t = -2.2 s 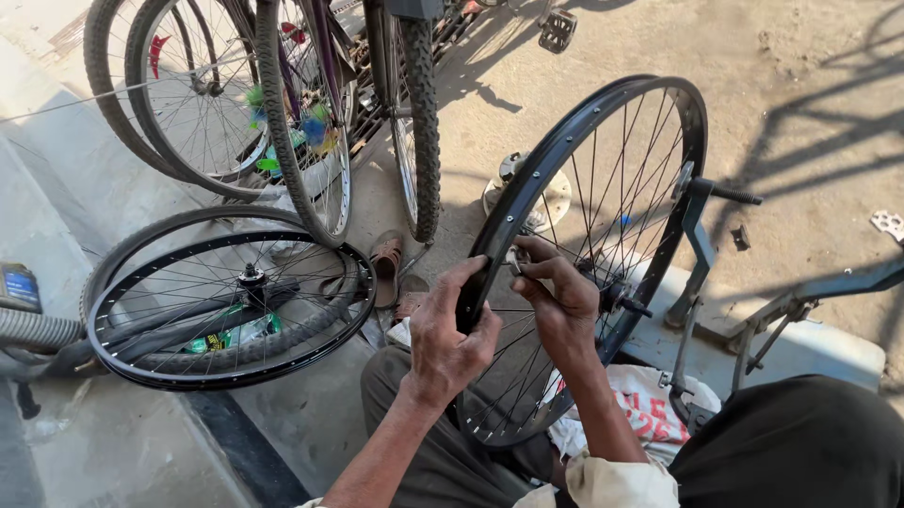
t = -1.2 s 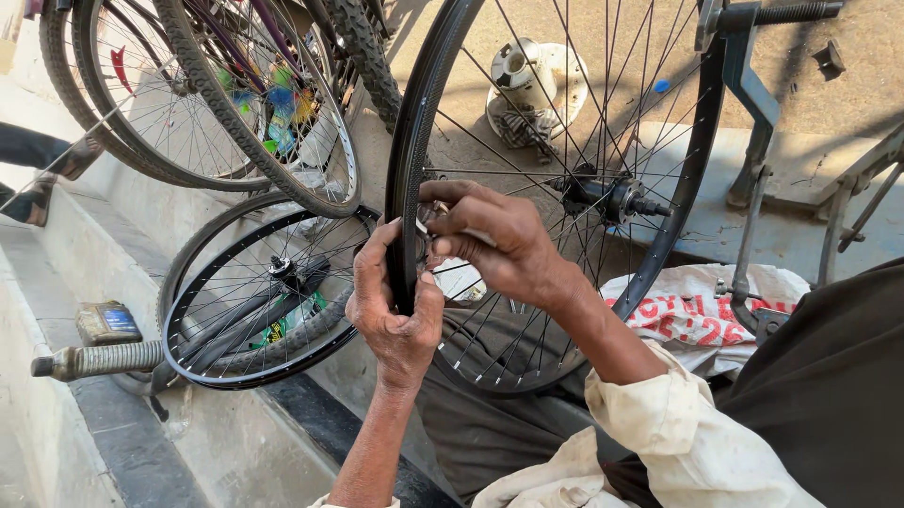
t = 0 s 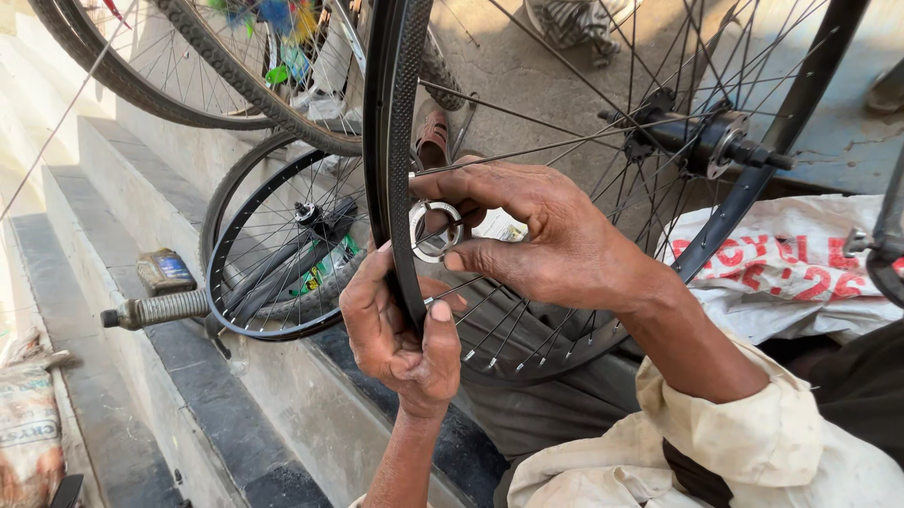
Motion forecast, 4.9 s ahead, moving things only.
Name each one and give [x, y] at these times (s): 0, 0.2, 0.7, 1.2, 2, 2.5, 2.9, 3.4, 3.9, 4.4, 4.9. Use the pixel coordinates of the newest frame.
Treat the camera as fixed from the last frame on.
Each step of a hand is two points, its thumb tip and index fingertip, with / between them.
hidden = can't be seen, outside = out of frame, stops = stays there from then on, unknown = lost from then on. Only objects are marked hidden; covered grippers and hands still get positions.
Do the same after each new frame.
black spoked bicycle wheel without tire: [636, 134] [618, 129] [608, 123] [606, 128] [592, 154] [609, 139] [607, 135] [611, 129] [590, 128] [584, 185] [577, 205]
round silver spoke wrench: [435, 230] [430, 235] [428, 234] [422, 236] [440, 197] [539, 238] [496, 231] [457, 251] [544, 170] [544, 154] [545, 137]
left hand: [435, 302]/[385, 252] [433, 308]/[381, 267] [432, 306]/[379, 267] [430, 307]/[378, 268] [460, 321]/[396, 274] [469, 303]/[410, 273] [466, 303]/[405, 265] [478, 302]/[422, 262] [523, 236]/[459, 173] [514, 213]/[453, 120] [507, 214]/[435, 125]
right hand: [448, 270]/[416, 180] [453, 273]/[414, 190] [458, 268]/[413, 188] [439, 258]/[416, 207] [448, 240]/[472, 207] [549, 267]/[567, 249] [513, 262]/[516, 249] [474, 269]/[488, 251] [537, 188]/[522, 120] [556, 135]/[537, 64] [534, 161]/[525, 44]

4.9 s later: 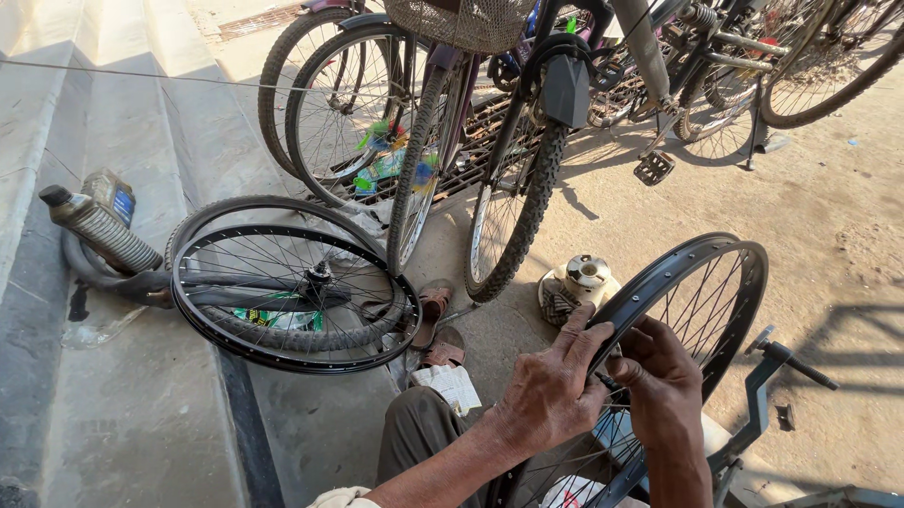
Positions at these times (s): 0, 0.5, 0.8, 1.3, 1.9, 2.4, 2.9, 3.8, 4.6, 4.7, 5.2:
black spoked bicycle wheel without tire: [643, 395] [647, 402] [643, 395] [654, 399] [663, 400] [664, 402] [658, 406] [664, 392] [659, 386] [651, 385] [638, 382]
round silver spoke wrench: [616, 360] [619, 358] [614, 359] [605, 360] [606, 358] [597, 357] [603, 374] [617, 354] [564, 367] [564, 367] [555, 359]
left hand: [593, 378]/[602, 319] [595, 381]/[605, 324] [592, 375]/[604, 319] [572, 383]/[595, 328] [568, 386]/[595, 332] [564, 381]/[591, 335] [559, 398]/[587, 346] [545, 409]/[561, 356] [522, 390]/[545, 337] [515, 392]/[533, 338] [499, 388]/[512, 331]
right hand: [617, 365]/[623, 318] [603, 361]/[596, 330] [605, 353]/[622, 328] [591, 364]/[609, 335] [598, 374]/[601, 324] [574, 351]/[601, 344] [605, 392]/[601, 342] [613, 362]/[630, 342] [572, 371]/[579, 349] [564, 370]/[578, 349] [546, 383]/[571, 343]

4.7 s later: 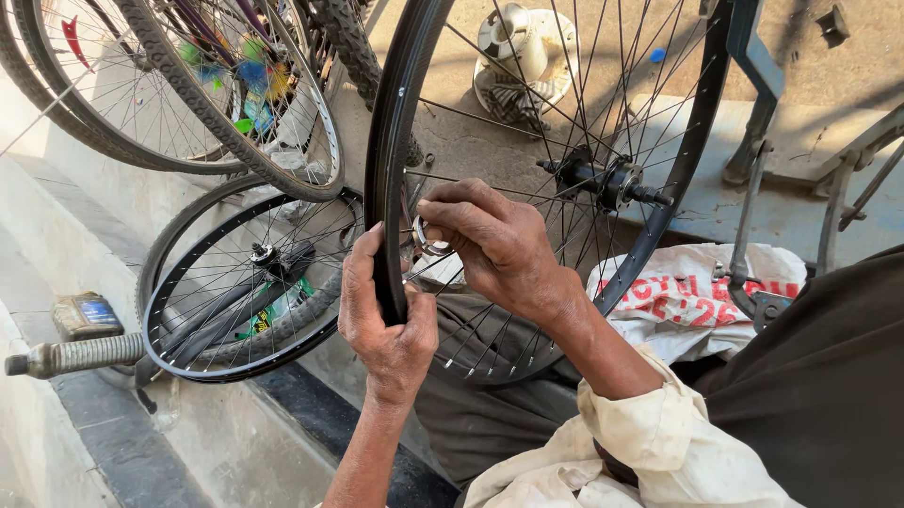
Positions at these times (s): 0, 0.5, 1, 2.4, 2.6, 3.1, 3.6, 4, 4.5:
black spoked bicycle wheel without tire: [554, 169] [548, 170] [544, 174] [547, 177] [545, 178] [544, 177] [537, 179] stops
round silver spoke wrench: [429, 236] [420, 231] [398, 238] [413, 223] [404, 238] [408, 224] [400, 233] [394, 237] [393, 240]
left hand: [412, 288]/[376, 230] [401, 290]/[362, 232] [406, 296]/[367, 235] [408, 290]/[371, 226] [403, 289]/[366, 225] [403, 287]/[366, 225] [402, 288]/[364, 235] [398, 291]/[358, 243] [397, 298]/[355, 247]
right hand: [440, 233]/[424, 208] [438, 255]/[415, 206] [410, 237]/[390, 217] [405, 265]/[405, 190] [409, 254]/[410, 233] [400, 252]/[387, 189] [393, 242]/[390, 189] [393, 264]/[389, 223] [386, 267]/[371, 206]

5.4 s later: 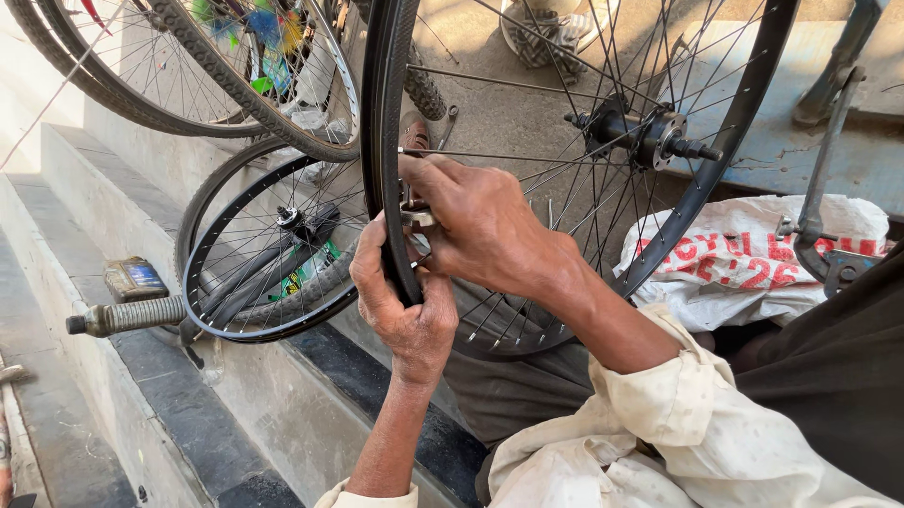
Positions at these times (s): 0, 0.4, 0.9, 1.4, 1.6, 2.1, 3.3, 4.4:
black spoked bicycle wheel without tire: [586, 130] [586, 131] [583, 133] [581, 129] [580, 127] [578, 123] [571, 127] [569, 140]
round silver spoke wrench: [417, 216] [420, 212] [425, 207] [448, 192] [456, 187] [439, 196] [472, 180] [438, 235]
left hand: [427, 261]/[382, 221] [426, 267]/[380, 231] [422, 270]/[384, 227] [429, 260]/[374, 216] [424, 254]/[370, 212] [425, 258]/[379, 214] [442, 256]/[394, 177] [399, 281]/[371, 184]
right hand: [409, 234]/[395, 168] [424, 252]/[401, 178] [424, 261]/[432, 231] [452, 227]/[469, 199] [455, 223]/[470, 198] [438, 234]/[455, 209] [468, 225]/[488, 199] [453, 255]/[456, 235]

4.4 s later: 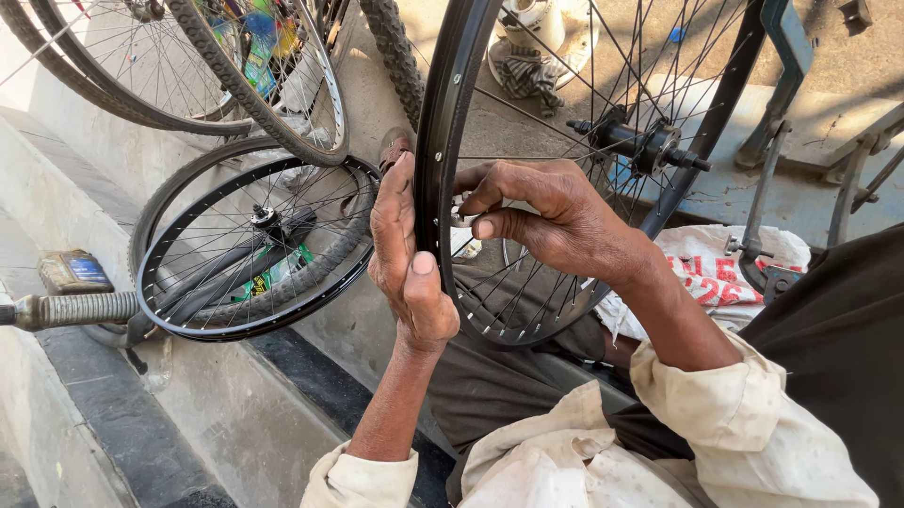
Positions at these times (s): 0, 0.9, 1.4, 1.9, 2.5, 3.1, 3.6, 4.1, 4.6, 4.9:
black spoked bicycle wheel without tire: [590, 137] [589, 135] [575, 150] [579, 148] [570, 146] [568, 149] [568, 146] stops
round silver spoke wrench: [462, 214] [464, 208] [470, 145] [463, 155] [441, 152] [435, 171] [437, 163] [437, 168] [449, 153] [450, 147]
left hand: [424, 253]/[401, 163] [454, 259]/[421, 198] [455, 225]/[426, 143] [452, 219]/[426, 141] [442, 217]/[404, 152] [433, 240]/[395, 174] [429, 244]/[393, 172] [430, 232]/[401, 159] [440, 225]/[411, 151] [446, 218]/[416, 146]
right hand: [474, 234]/[478, 216] [454, 223]/[486, 198] [455, 190]/[456, 106] [451, 165]/[445, 103] [440, 175]/[451, 123] [438, 190]/[424, 120] [429, 184]/[431, 141] [431, 186]/[430, 120] [443, 185]/[429, 117] [445, 164]/[456, 143]

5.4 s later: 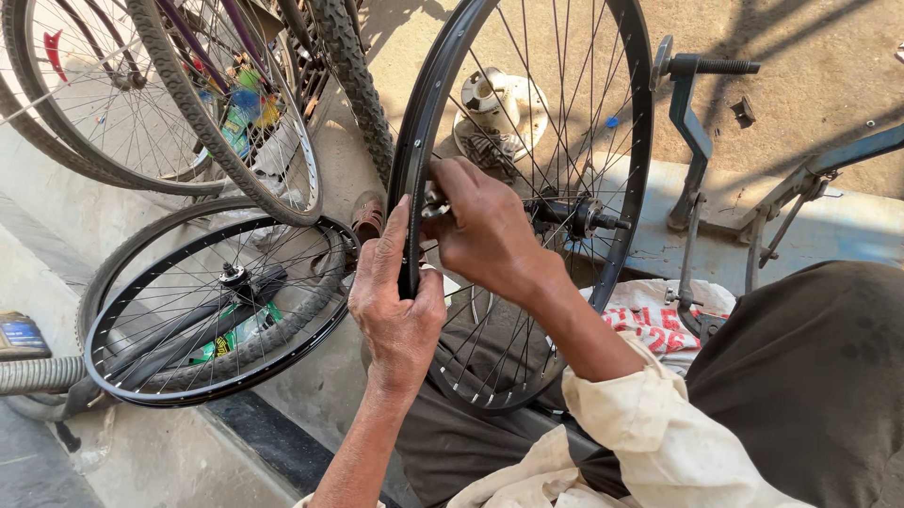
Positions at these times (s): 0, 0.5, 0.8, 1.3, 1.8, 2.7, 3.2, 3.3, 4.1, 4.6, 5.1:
black spoked bicycle wheel without tire: [525, 207] [529, 204] [526, 204] [529, 204] [539, 201] [547, 195] [551, 198] [549, 201] [544, 208] [538, 201] [530, 199]
round silver spoke wrench: [434, 202] [432, 217] [425, 215] [422, 217] [460, 248] [422, 232] [431, 246] [427, 249] [424, 245] [436, 184] [454, 186]
left hand: [420, 271]/[400, 200] [421, 279]/[399, 209] [411, 277]/[393, 210] [412, 275]/[393, 208] [383, 294]/[349, 222] [385, 288]/[346, 215] [390, 279]/[357, 201] [387, 273]/[358, 198] [393, 288]/[362, 222] [432, 289]/[400, 253] [411, 294]/[376, 256]
right hand: [434, 218]/[424, 165] [434, 226]/[415, 176] [426, 230]/[416, 191] [416, 242]/[434, 223] [455, 271]/[469, 251] [432, 258]/[435, 236] [433, 262]/[439, 242] [428, 277]/[442, 248] [418, 292]/[397, 221] [439, 161]/[422, 163] [456, 225]/[466, 203]

